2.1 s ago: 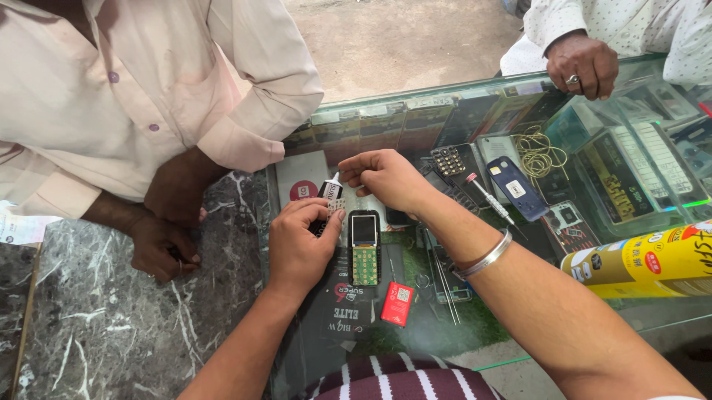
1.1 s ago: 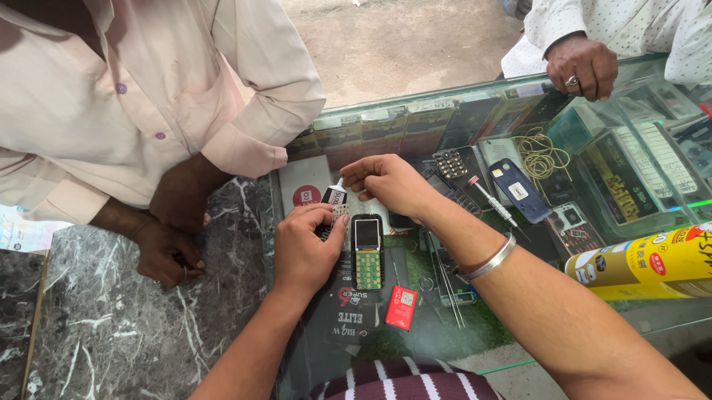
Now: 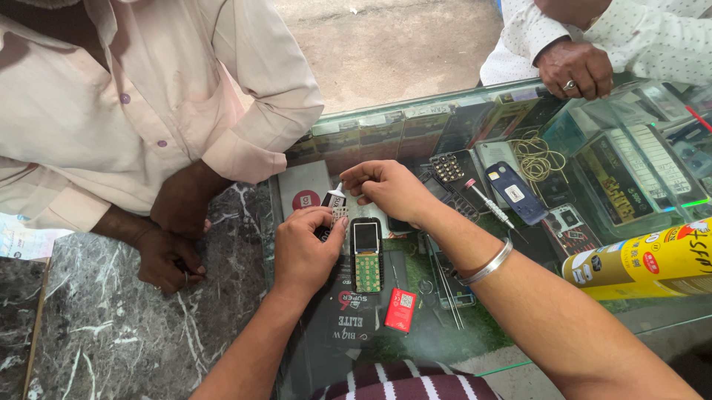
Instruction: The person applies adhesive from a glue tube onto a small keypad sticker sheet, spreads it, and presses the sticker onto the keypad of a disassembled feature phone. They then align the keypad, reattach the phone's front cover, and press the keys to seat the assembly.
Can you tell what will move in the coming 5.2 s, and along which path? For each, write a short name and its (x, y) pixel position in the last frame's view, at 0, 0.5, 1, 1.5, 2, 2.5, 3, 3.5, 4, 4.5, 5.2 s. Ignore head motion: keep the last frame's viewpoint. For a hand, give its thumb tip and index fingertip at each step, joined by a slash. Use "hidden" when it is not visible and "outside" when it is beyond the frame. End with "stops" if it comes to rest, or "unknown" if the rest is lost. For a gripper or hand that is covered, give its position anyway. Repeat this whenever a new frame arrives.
white keypad sticker sheet: (338, 217) (337, 208) (379, 278) (391, 303) (394, 304) (399, 309) (390, 300) (391, 296) (391, 290) stops
left hand: (343, 220)/(336, 223) (343, 220)/(337, 222) (378, 274)/(388, 281) (395, 297)/(406, 304) (393, 298)/(410, 304) (396, 307)/(412, 308) (393, 299)/(403, 305) (392, 292)/(398, 306) (388, 283)/(398, 297) stops
right hand: (366, 187)/(343, 179) (375, 192)/(350, 178) (438, 307)/(418, 267) (437, 370)/(418, 302) (425, 357)/(418, 300) (429, 349)/(431, 307) (437, 366)/(429, 307) (424, 357)/(417, 311) (412, 333)/(413, 301) (408, 323)/(416, 298) (419, 320)/(432, 297)

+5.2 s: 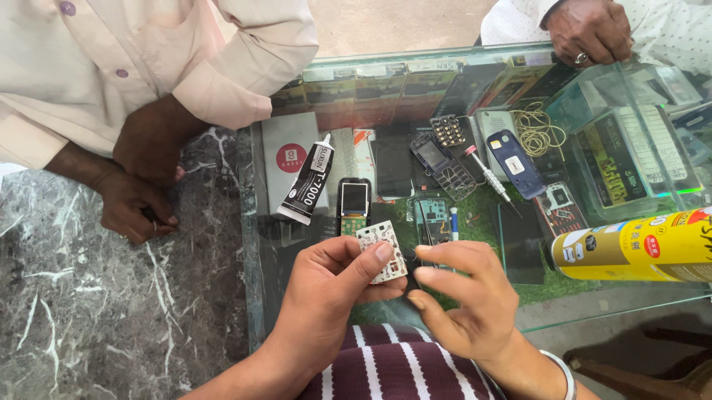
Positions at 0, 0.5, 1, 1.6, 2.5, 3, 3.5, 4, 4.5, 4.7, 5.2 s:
white keypad sticker sheet: (382, 251) (323, 188) (318, 178) (322, 176) (317, 176) (360, 229) (380, 257) (389, 265) (396, 268) (397, 270) (401, 273)
left hand: (380, 248)/(390, 260) (331, 199)/(320, 198) (320, 184)/(309, 192) (326, 181)/(313, 189) (321, 181)/(306, 195) (356, 220)/(369, 227) (378, 244)/(396, 257) (389, 252)/(408, 268) (395, 256)/(411, 274) (398, 262)/(411, 279) (403, 270)/(413, 289)
right hand: (410, 289)/(428, 266) (384, 166)/(376, 145) (356, 141)/(329, 128) (358, 143)/(329, 128) (368, 146)/(339, 129) (422, 252)/(406, 217) (407, 286)/(414, 267) (407, 282)/(419, 272) (411, 302)/(425, 279) (412, 302)/(427, 283) (414, 300)/(443, 287)

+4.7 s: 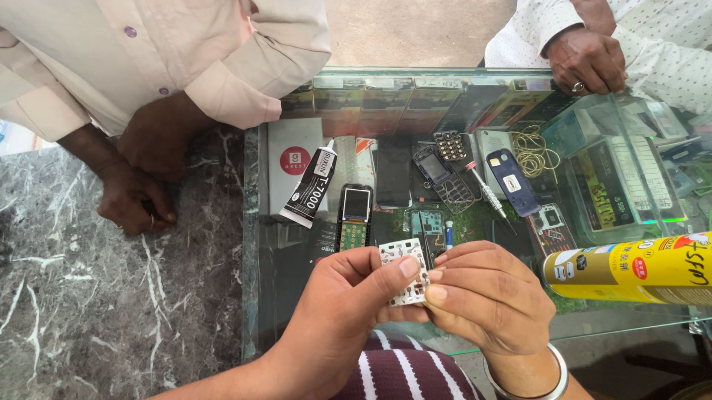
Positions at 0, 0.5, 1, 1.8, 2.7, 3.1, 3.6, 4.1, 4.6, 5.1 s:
white keypad sticker sheet: (404, 271) (407, 274) (390, 257) (349, 263) (371, 271) (402, 276) (409, 285) (408, 292) stops
left hand: (405, 263)/(416, 281) (410, 272)/(418, 291) (391, 260)/(393, 274) (350, 263)/(350, 268) (375, 273)/(375, 272) (406, 279)/(409, 274) (414, 286)/(417, 285) (416, 292)/(414, 296) (417, 294)/(417, 291) (416, 299)/(416, 296)
right hand: (416, 304)/(433, 285) (418, 302)/(448, 290) (474, 263)/(495, 257) (469, 236)/(473, 218) (474, 230)/(462, 222) (482, 243)/(458, 239) (440, 272)/(421, 264) (427, 274)/(410, 268) (424, 274)/(410, 265) (431, 275)/(417, 269)

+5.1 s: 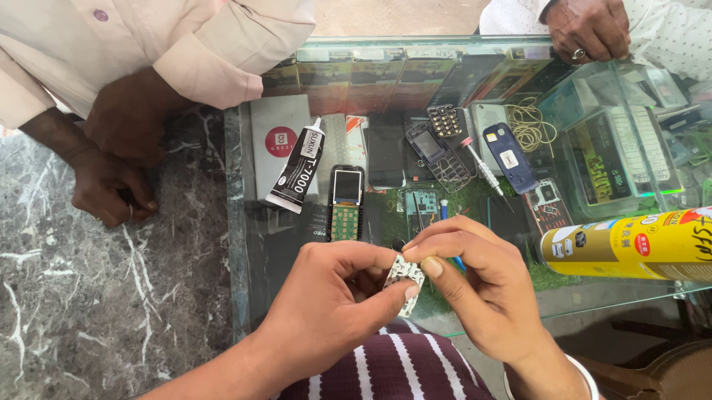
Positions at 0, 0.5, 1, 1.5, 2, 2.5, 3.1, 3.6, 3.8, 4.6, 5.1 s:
white keypad sticker sheet: (403, 284) (403, 311) (403, 317) (404, 320) (405, 317) (404, 315) (401, 308) (405, 305) (405, 301) (379, 258) (379, 249)
left hand: (412, 290)/(412, 285) (411, 315)/(408, 318) (412, 321)/(406, 323) (410, 320)/(410, 324) (411, 318)/(414, 320) (411, 317)/(412, 319) (408, 310)/(413, 311) (410, 313)/(409, 317) (412, 308)/(410, 315) (385, 258)/(383, 271) (384, 249)/(385, 264)
right hand: (428, 264)/(413, 257) (419, 287)/(406, 271) (423, 295)/(405, 278) (424, 296)/(407, 282) (425, 294)/(410, 280) (421, 290)/(409, 277) (409, 281)/(411, 267) (421, 279)/(415, 263) (427, 273)/(421, 257) (460, 217)/(448, 203) (473, 206)/(456, 198)

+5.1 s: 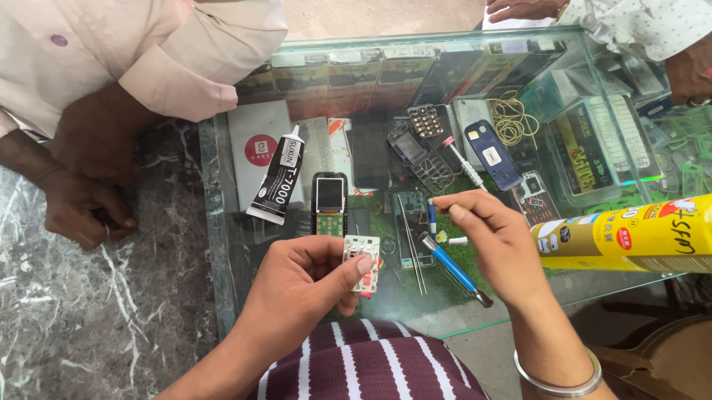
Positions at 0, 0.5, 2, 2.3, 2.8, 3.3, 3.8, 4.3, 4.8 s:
white keypad sticker sheet: (360, 263) (366, 262) (344, 245) (334, 239) (297, 215) (282, 216) (278, 223) (333, 242) (337, 247)
left hand: (366, 264)/(368, 278) (371, 263)/(378, 264) (348, 244)/(354, 256) (337, 237)/(342, 249) (299, 214)/(292, 232) (285, 213)/(278, 231) (281, 222)/(276, 238) (336, 241)/(334, 248) (342, 250)/(336, 252)
right hand: (456, 212)/(438, 204) (462, 237)/(434, 231) (422, 253)/(394, 239) (419, 241)/(399, 228) (405, 237)/(406, 214) (321, 290)/(303, 270) (319, 273)/(300, 261) (388, 261)/(372, 250) (372, 259)/(363, 253)

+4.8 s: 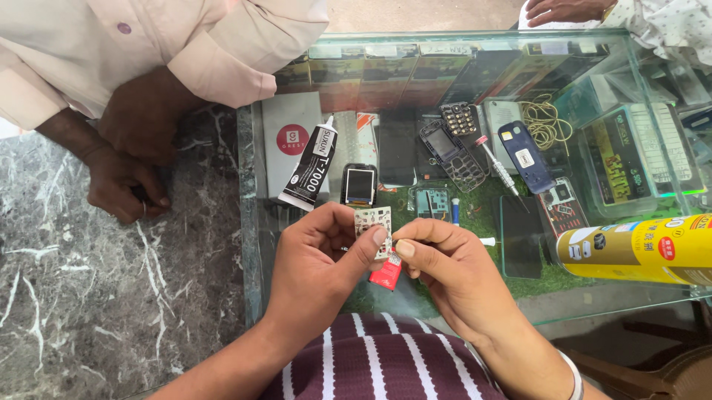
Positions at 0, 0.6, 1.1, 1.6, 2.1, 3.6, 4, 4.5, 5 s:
white keypad sticker sheet: (374, 232) (376, 234) (375, 236) (372, 230) (349, 215) (378, 240) (380, 243) stops
left hand: (380, 235)/(372, 237) (383, 239)/(377, 238) (380, 239)/(373, 242) (375, 226)/(370, 233) (349, 210)/(353, 216) (383, 231)/(379, 236) (385, 234)/(378, 239) (385, 232)/(388, 234) (386, 237)/(389, 240)
right hand: (406, 248)/(397, 242) (403, 246)/(395, 245) (403, 246)/(393, 244) (411, 237)/(398, 235) (413, 238)/(408, 222) (427, 246)/(402, 249) (423, 249)/(403, 249) (421, 251)/(405, 246) (430, 249)/(413, 247)

